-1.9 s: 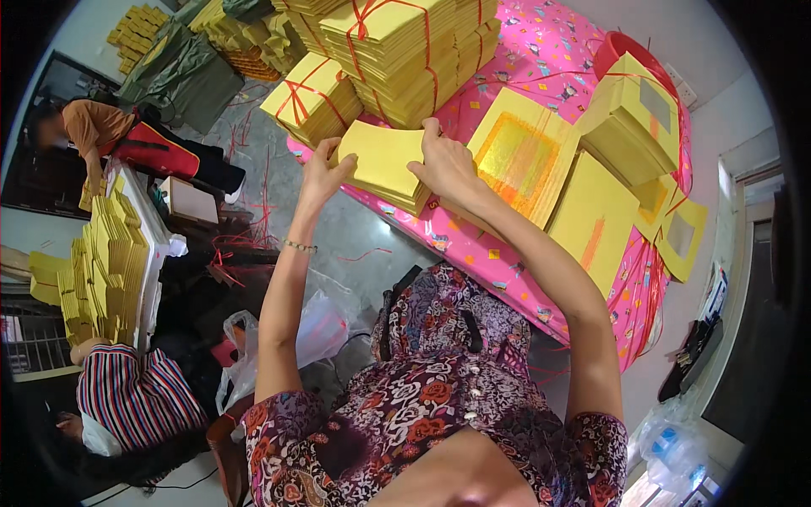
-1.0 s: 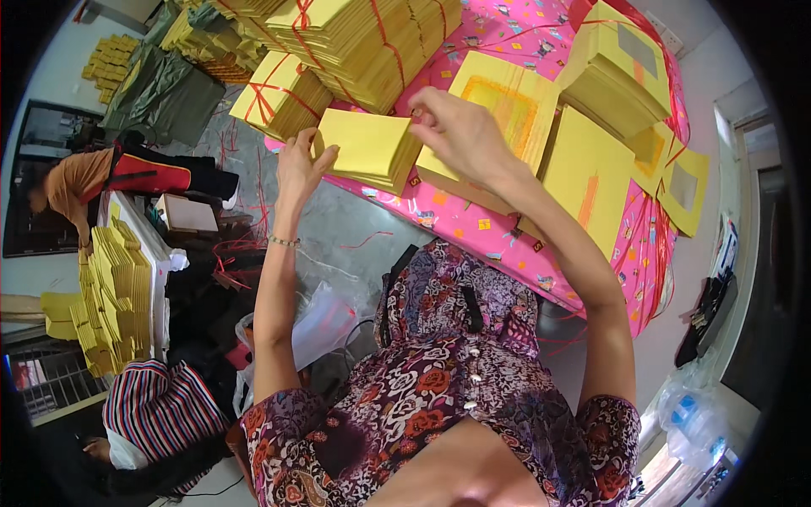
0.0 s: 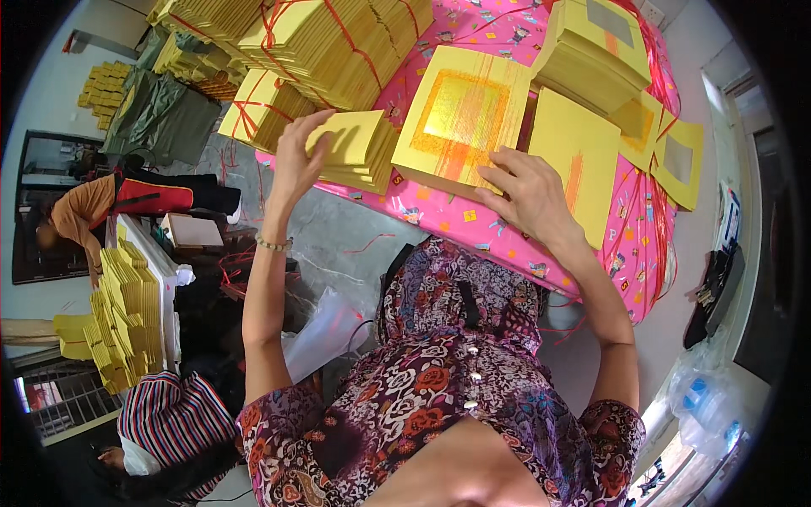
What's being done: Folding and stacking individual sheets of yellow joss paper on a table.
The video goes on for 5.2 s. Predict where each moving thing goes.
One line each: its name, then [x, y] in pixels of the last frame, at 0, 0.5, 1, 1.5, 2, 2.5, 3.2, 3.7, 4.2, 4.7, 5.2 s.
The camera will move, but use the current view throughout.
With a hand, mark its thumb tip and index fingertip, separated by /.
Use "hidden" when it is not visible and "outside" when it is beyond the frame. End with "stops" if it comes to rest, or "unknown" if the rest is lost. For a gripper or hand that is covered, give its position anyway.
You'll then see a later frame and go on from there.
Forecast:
yellow joss paper sheaf: [464, 114] [465, 113] [466, 112] [465, 109] [464, 112] [468, 93] [476, 79] stops
left hand: [326, 135]/[330, 113] [424, 176]/[430, 149] [423, 167]/[430, 157] [426, 160]/[426, 156] [427, 160]/[424, 154] [432, 130]/[436, 82] [488, 133]/[485, 78] [489, 131]/[486, 79] [482, 133]/[484, 83] [484, 134]/[484, 83] [486, 138]/[489, 90]
right hand: [485, 191]/[489, 170] [489, 179]/[489, 176] [491, 174]/[491, 171] [490, 170]/[491, 170] [481, 182]/[485, 169] [502, 100]/[505, 100] [504, 47]/[509, 51] [482, 55]/[482, 56] [478, 58]/[475, 55] stops

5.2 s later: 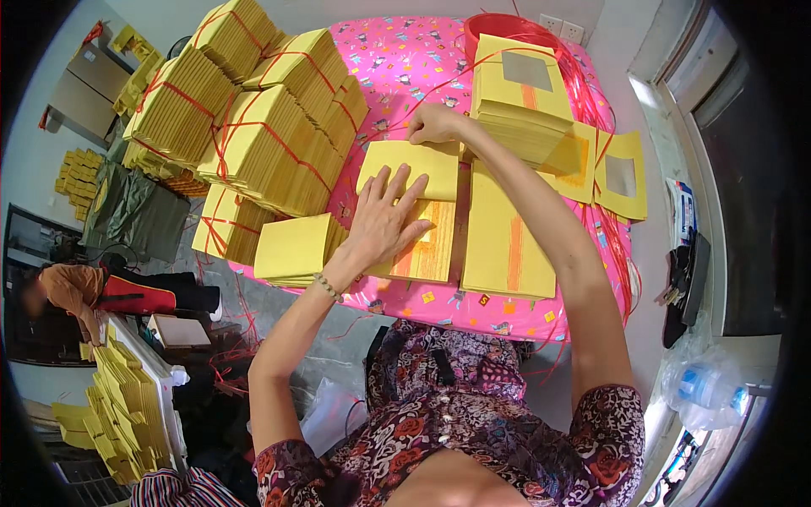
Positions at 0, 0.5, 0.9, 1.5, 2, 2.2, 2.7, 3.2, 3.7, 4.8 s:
yellow joss paper sheaf: [412, 170] [412, 170] [411, 170] [411, 171] [407, 171] [410, 171] [412, 170] [415, 165] [410, 159] [293, 240]
right hand: [412, 143]/[410, 140] [412, 145]/[407, 139] [411, 142]/[408, 139] [411, 143]/[408, 139] [415, 159]/[410, 130] [433, 234]/[427, 185] unknown

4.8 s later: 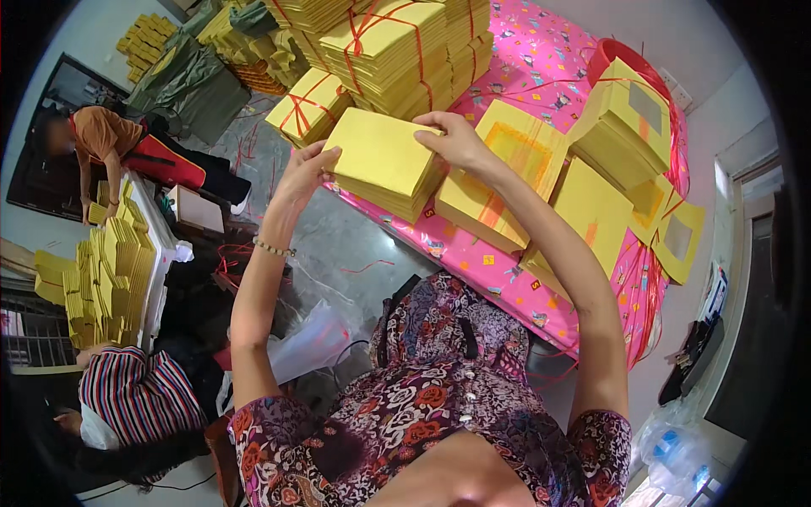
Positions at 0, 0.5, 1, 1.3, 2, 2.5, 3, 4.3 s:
left hand: [337, 147]/[343, 142] [345, 157]/[344, 153] [345, 167]/[341, 158] [353, 159]/[342, 135] [361, 170]/[360, 148] stops
right hand: [415, 136]/[415, 124] [411, 145]/[414, 142] [409, 154]/[411, 144] [414, 150]/[418, 150] [427, 268]/[425, 239] [415, 256]/[412, 219] stops

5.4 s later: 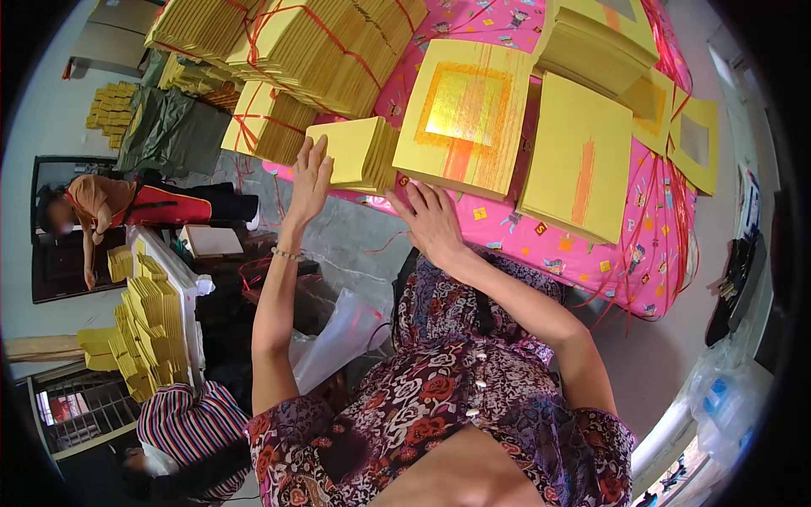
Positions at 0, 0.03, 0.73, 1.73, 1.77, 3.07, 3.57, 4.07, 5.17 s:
yellow joss paper sheaf: [466, 109] [466, 109] [466, 109] [466, 109] [466, 109] [466, 104] [470, 98] [472, 63] [479, 72]
left hand: [326, 160]/[321, 137] [327, 160]/[321, 137] [329, 159]/[323, 136] [364, 141]/[363, 116] [370, 142]/[369, 115] [432, 162]/[433, 154] [430, 144]/[431, 138] [470, 128]/[486, 72] [489, 122]/[488, 70]
right hand: [412, 230]/[389, 188] [412, 230]/[389, 188] [396, 233]/[380, 182] [489, 188]/[493, 162] [489, 188]/[493, 163] [491, 163]/[497, 164] [487, 160]/[490, 147] [502, 44]/[507, 43] [480, 44]/[476, 44]

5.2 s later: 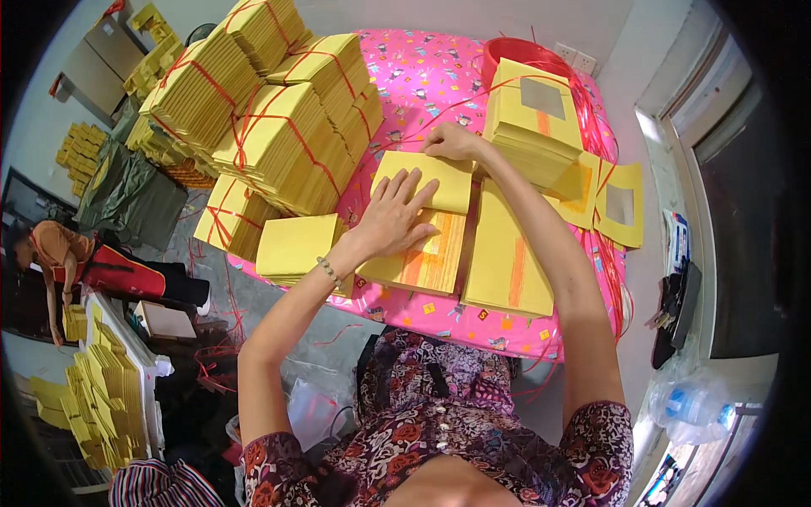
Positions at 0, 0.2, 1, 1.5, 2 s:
left hand: [434, 228]/[434, 181] [433, 230]/[432, 182] [437, 236]/[435, 185] [438, 242]/[437, 191] [440, 249]/[436, 194]
right hand: [427, 153]/[423, 152] [426, 154]/[422, 152] [428, 156]/[423, 153] [426, 159]/[421, 153] [435, 214]/[438, 176]

